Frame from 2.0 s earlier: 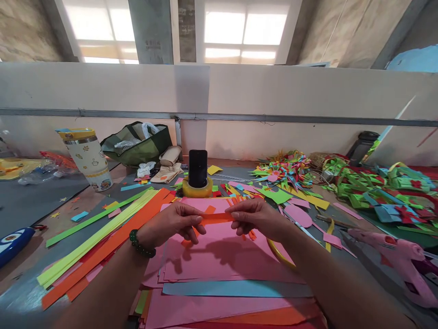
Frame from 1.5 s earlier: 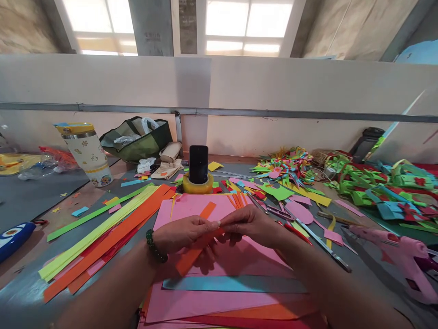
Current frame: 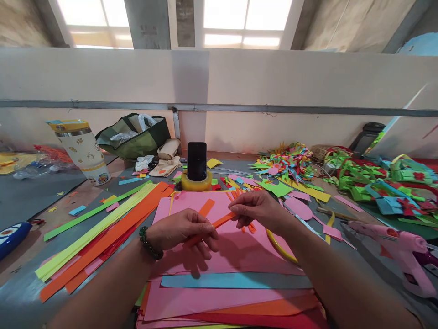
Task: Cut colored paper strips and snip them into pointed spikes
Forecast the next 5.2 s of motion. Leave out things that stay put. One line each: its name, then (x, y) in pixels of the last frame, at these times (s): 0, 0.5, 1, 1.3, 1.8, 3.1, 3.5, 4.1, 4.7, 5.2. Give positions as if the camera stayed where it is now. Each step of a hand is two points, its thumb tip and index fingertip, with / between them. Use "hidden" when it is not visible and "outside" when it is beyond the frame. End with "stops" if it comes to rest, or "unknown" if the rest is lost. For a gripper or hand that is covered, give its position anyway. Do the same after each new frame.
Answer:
orange paper strip with notched ends: (212, 227) (211, 227) (200, 243) (197, 244) (217, 224) (220, 210) (220, 213) (201, 241) (216, 220) (219, 211)
left hand: (216, 229)/(217, 241) (218, 228)/(217, 241) (222, 229)/(218, 244) (222, 228)/(218, 242) (220, 229)/(213, 235) (209, 212)/(203, 221) (210, 215)/(202, 225) (220, 230)/(220, 240) (213, 224)/(209, 232) (209, 211)/(209, 224)
right hand: (229, 208)/(229, 211) (227, 209)/(227, 212) (221, 209)/(220, 221) (219, 223)/(221, 225) (231, 211)/(233, 214) (239, 200)/(240, 200) (238, 205)/(238, 205) (222, 223)/(223, 223) (237, 206)/(239, 207) (241, 202)/(242, 202)

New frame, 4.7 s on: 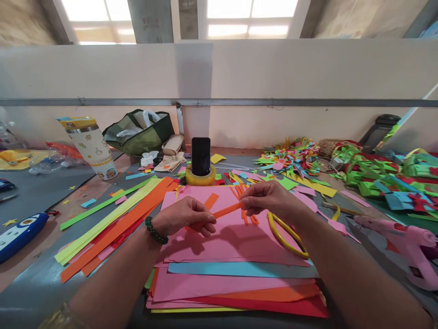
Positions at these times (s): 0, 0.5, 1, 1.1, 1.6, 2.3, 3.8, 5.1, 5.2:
orange paper strip with notched ends: (220, 213) (223, 204) (224, 207) (225, 207) (210, 230) (207, 231) (217, 223) (224, 212) (225, 212)
left hand: (218, 216)/(213, 224) (214, 204)/(213, 217) (215, 212)/(213, 222) (214, 212)/(212, 221) (225, 218)/(224, 233) (229, 221)/(224, 232) (226, 219)/(224, 230) (219, 216)/(219, 224) (219, 217)/(218, 224)
right hand: (241, 199)/(243, 201) (245, 195)/(246, 196) (243, 198)/(244, 198) (243, 198)/(243, 199) (228, 216)/(229, 215) (225, 216)/(227, 220) (228, 215)/(231, 219) (238, 206)/(241, 208) (238, 207)/(241, 209)

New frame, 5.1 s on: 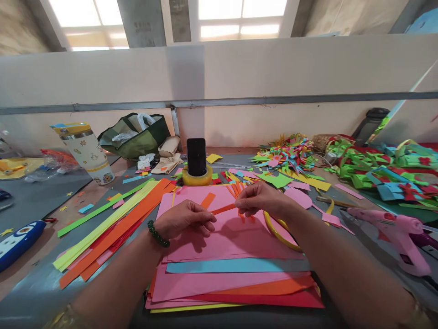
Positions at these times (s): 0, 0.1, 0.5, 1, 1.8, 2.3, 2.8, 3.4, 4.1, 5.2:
orange paper strip with notched ends: (220, 210) (221, 210) (221, 212) (222, 218) (223, 230) (223, 216) (224, 213) (225, 179) (191, 187) (193, 188)
yellow-handled scissors: (274, 225) (274, 225) (274, 225) (274, 225) (274, 225) (274, 225) (274, 225) (274, 225) (274, 225) (274, 240)
left hand: (215, 215)/(215, 222) (215, 215)/(215, 223) (220, 216)/(219, 224) (237, 223)/(224, 240) (231, 222)/(224, 241) (220, 214)/(214, 225) (212, 213)/(207, 222) (194, 183)/(195, 189) (206, 193)/(204, 198) (205, 189)/(209, 197)
right hand: (233, 204)/(237, 206) (233, 205)/(237, 207) (232, 207)/(234, 208) (225, 226)/(229, 228) (228, 229)/(231, 233) (237, 218)/(241, 221) (243, 212)/(248, 216) (242, 188)/(249, 196) (270, 198)/(273, 203) (287, 275)/(268, 232)

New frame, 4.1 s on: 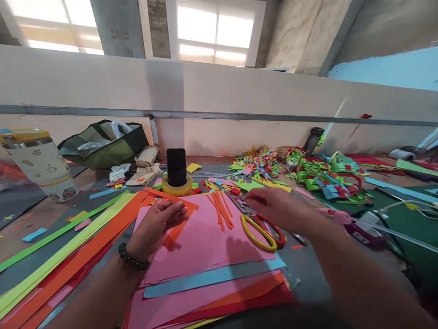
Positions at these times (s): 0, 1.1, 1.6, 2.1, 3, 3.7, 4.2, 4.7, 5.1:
orange paper strip with notched ends: (171, 198) (172, 200) (169, 200) (170, 201) (172, 203) (181, 204) (201, 206) (196, 219) (202, 210)
yellow-handled scissors: (250, 220) (248, 244) (242, 248) (237, 252) (239, 252) (258, 233) (257, 248) stops
left hand: (187, 203)/(184, 209) (186, 200)/(190, 208) (189, 202)/(194, 212) (189, 204)/(193, 214) (192, 206)/(195, 216) (194, 213)/(193, 225) (193, 235)/(191, 243) (199, 215)/(205, 227) (201, 225)/(202, 230)
right hand: (245, 204)/(247, 208) (261, 275)/(244, 236) unknown

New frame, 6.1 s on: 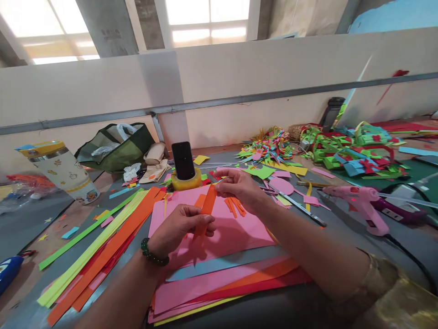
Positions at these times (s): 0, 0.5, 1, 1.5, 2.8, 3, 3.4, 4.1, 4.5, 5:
orange paper strip with notched ends: (205, 214) (211, 220) stops
plain orange paper strip: (199, 203) (199, 203) (190, 209) (192, 207) (188, 233) (189, 232) (193, 227) (208, 211) (195, 227) (202, 218)
left hand: (214, 218)/(215, 225) (194, 197)/(191, 204) (186, 214)/(182, 201) (188, 215)/(187, 216) (203, 208)/(212, 233) (209, 215)/(211, 234) (210, 213)/(212, 229) (210, 207)/(217, 223) (210, 208)/(216, 225) (209, 214)/(215, 222)
right hand: (213, 189)/(213, 177) (215, 192)/(215, 184) (219, 190)/(215, 189) (218, 186)/(216, 189) (209, 214)/(201, 211) (209, 212)/(203, 212) (208, 204)/(208, 207) (209, 204)/(209, 203) (210, 200)/(211, 199) (217, 194)/(217, 192)

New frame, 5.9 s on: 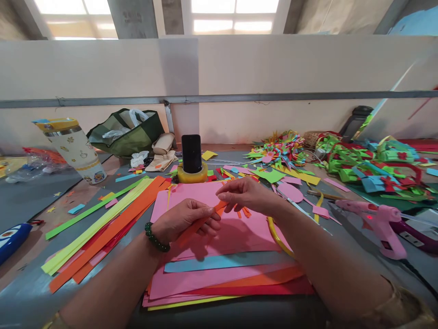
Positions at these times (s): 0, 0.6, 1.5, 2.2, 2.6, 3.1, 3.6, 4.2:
plain orange paper strip: (202, 220) (207, 217) (224, 201) (220, 204) (206, 224) (202, 227) (207, 222) (212, 214)
left hand: (218, 209)/(220, 222) (217, 211)/(217, 222) (211, 211)/(209, 217) (208, 216)/(201, 221) (215, 212)/(217, 226) (217, 218)/(215, 225) (217, 222)/(211, 230) (214, 220)/(210, 229)
right hand: (217, 199)/(216, 199) (222, 201)/(224, 196) (236, 192)/(238, 187) (234, 195)/(235, 191) (223, 208)/(223, 203) (215, 217)/(216, 213) (220, 215)/(220, 209) (224, 207)/(224, 203)

